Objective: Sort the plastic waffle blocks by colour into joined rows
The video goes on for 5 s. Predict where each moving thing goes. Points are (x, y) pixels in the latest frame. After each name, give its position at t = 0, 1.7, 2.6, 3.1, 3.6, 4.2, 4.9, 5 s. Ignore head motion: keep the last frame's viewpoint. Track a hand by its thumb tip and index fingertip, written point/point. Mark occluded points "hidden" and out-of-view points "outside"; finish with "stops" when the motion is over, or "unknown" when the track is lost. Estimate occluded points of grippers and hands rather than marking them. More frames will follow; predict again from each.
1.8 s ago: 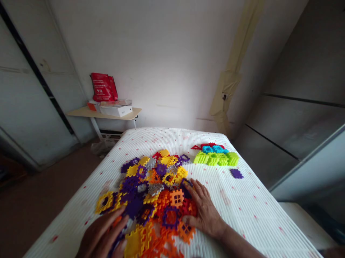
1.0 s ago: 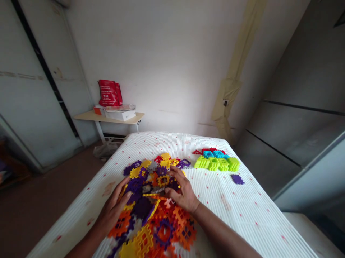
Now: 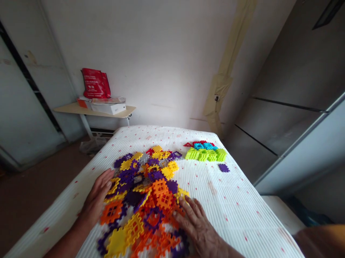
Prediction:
purple gear-shaped waffle block: (156, 176) (156, 176) (156, 177) (182, 169) (191, 173) (206, 169) (224, 166) (224, 166)
pile of mixed-colour waffle blocks: (143, 199) (149, 182) (154, 168) stops
left hand: (110, 180)/(111, 169) (99, 180)/(104, 170) (106, 173)/(108, 172) (105, 176)/(108, 174) unknown
right hand: outside/(175, 214) (175, 178)/(177, 167) (166, 184)/(158, 179) (186, 164)/(182, 166) (193, 179)/(193, 170) (209, 175)/(209, 169) (225, 170)/(227, 166) (225, 170)/(228, 166)

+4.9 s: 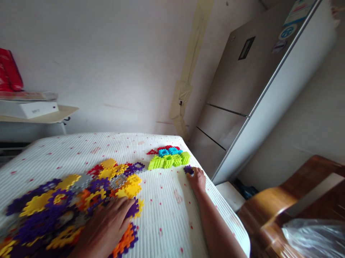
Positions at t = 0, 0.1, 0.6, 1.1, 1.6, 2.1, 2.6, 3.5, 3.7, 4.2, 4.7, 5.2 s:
solid purple square waffle block: (133, 209) (133, 209) (133, 209) (130, 209) (128, 210) (125, 203) (133, 194) (189, 166) stops
left hand: (125, 216)/(135, 202) (125, 216)/(135, 203) (125, 216)/(135, 202) (125, 214)/(135, 199) (123, 211)/(130, 201) (117, 197)/(116, 188) (122, 199)/(120, 188) (123, 209)/(128, 203) (124, 209)/(128, 203) (119, 206)/(127, 204) (43, 200)/(55, 195) (39, 229)/(50, 214)
right hand: (189, 174)/(191, 169) (189, 174)/(191, 168) (189, 172)/(191, 167) (189, 171)/(191, 166) (169, 180)/(167, 174) (123, 224)/(132, 192) (137, 205)/(141, 186) (190, 170)/(191, 166) (189, 170)/(191, 166) (189, 169)/(192, 164) (174, 174)/(171, 170) (172, 175)/(169, 174)

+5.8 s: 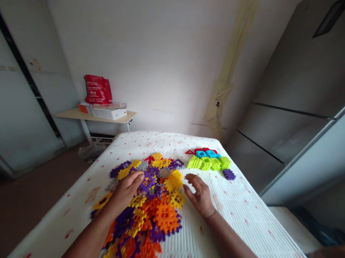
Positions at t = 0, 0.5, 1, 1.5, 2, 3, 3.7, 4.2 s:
purple window waffle block: (147, 182) (158, 182) (225, 165) (220, 176) stops
purple open-frame waffle block: (154, 192) (154, 192) (154, 192) (154, 192) (156, 186) (157, 186) (164, 191) (208, 178)
left hand: (144, 175)/(146, 174) (154, 183)/(157, 171) (161, 196)/(165, 189) (159, 196)/(163, 192) (146, 181)/(151, 178) (152, 182)/(155, 178) (156, 186)/(157, 174) (155, 185)/(155, 180)
right hand: (187, 186)/(185, 179) (159, 199)/(160, 183) (221, 167)/(223, 164) (221, 180)/(221, 178) (220, 179)/(219, 178) (180, 188)/(176, 180) (163, 204)/(162, 185) (211, 183)/(206, 173)

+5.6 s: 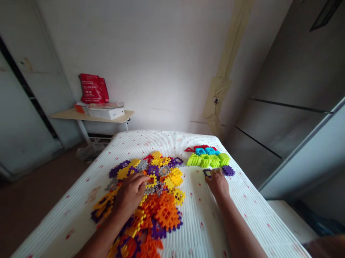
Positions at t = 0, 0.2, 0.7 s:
left hand: (143, 181)/(149, 178) (142, 182)/(149, 176) (154, 171)/(153, 165)
right hand: (209, 176)/(210, 175) (205, 173)/(204, 173) (194, 178)/(193, 182)

